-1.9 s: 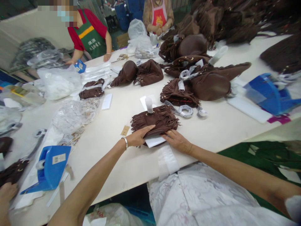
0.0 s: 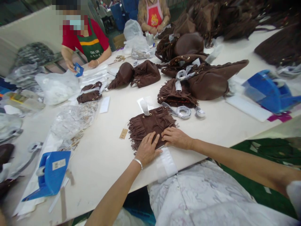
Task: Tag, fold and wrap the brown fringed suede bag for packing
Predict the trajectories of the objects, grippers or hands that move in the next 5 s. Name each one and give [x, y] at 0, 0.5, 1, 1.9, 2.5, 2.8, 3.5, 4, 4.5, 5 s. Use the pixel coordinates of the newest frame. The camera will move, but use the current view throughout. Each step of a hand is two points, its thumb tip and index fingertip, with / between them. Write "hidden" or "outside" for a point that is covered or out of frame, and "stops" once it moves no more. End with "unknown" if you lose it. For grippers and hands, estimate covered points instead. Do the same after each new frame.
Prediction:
translucent plastic wrapping strip: [168, 163] [164, 163] [164, 157] [166, 158] [168, 160] stops
left hand: [162, 150]/[160, 135] [161, 149]/[160, 136] [162, 150]/[160, 136] [163, 151]/[161, 136] [162, 151]/[160, 136] [162, 151]/[160, 136] [157, 145]/[159, 136] stops
right hand: [164, 146]/[163, 140] [172, 171]/[166, 163] [166, 179]/[164, 176] unknown

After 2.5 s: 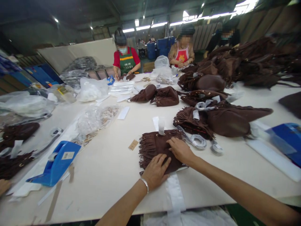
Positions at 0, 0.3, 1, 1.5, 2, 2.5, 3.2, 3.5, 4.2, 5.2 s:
translucent plastic wrapping strip: [174, 191] [174, 191] [174, 191] [174, 191] [175, 192] [173, 193] [174, 189] [167, 160] stops
left hand: [170, 177]/[171, 159] [171, 177]/[171, 159] [166, 167]/[170, 159] [167, 166]/[168, 153] [167, 167]/[168, 155] [168, 167]/[169, 155] [167, 167]/[169, 154] [167, 166]/[169, 159] [164, 164]/[167, 156] [165, 161]/[167, 146]
right hand: [171, 148]/[168, 144] [194, 146]/[191, 141] [168, 146]/[160, 143] [168, 149]/[161, 144] [190, 224]/[188, 219] [182, 222]/[181, 220] [183, 207]/[182, 209] [166, 150]/[167, 153] [165, 141]/[166, 142] [166, 141]/[166, 141]

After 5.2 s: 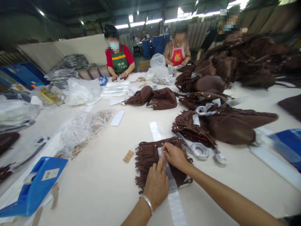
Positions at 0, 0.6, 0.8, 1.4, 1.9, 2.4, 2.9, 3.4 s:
translucent plastic wrapping strip: [168, 169] [168, 167] [167, 166] [167, 167] [167, 166] [165, 163] [162, 155] [163, 157]
left hand: [165, 177]/[167, 159] [163, 178]/[167, 159] [164, 177]/[166, 159] [163, 176]/[167, 159] [164, 176]/[167, 158] [166, 176]/[167, 160] [166, 175]/[165, 171] [165, 173]/[165, 166]
right hand: [165, 151]/[165, 151] [162, 128]/[161, 128] [159, 126]/[160, 126] [154, 127]/[151, 121] [150, 126]/[150, 123] [157, 140]/[157, 141] [164, 165]/[164, 166] [166, 167]/[165, 168]

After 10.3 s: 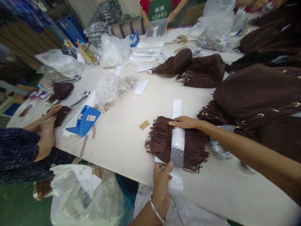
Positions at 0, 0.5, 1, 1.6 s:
brown fringed suede bag: [177, 144] [176, 139] [175, 133] [151, 120]
white foam pad: [159, 160] [155, 152] [151, 143] hidden
translucent plastic wrapping strip: [178, 144] [177, 138] [174, 132] [140, 110]
left hand: [171, 163]/[168, 165] [171, 150]/[165, 142] [166, 142]/[163, 135] [127, 125]/[132, 116]
right hand: [169, 124]/[174, 127] [175, 120]/[173, 127] [178, 117]/[175, 122] [152, 94]/[155, 102]

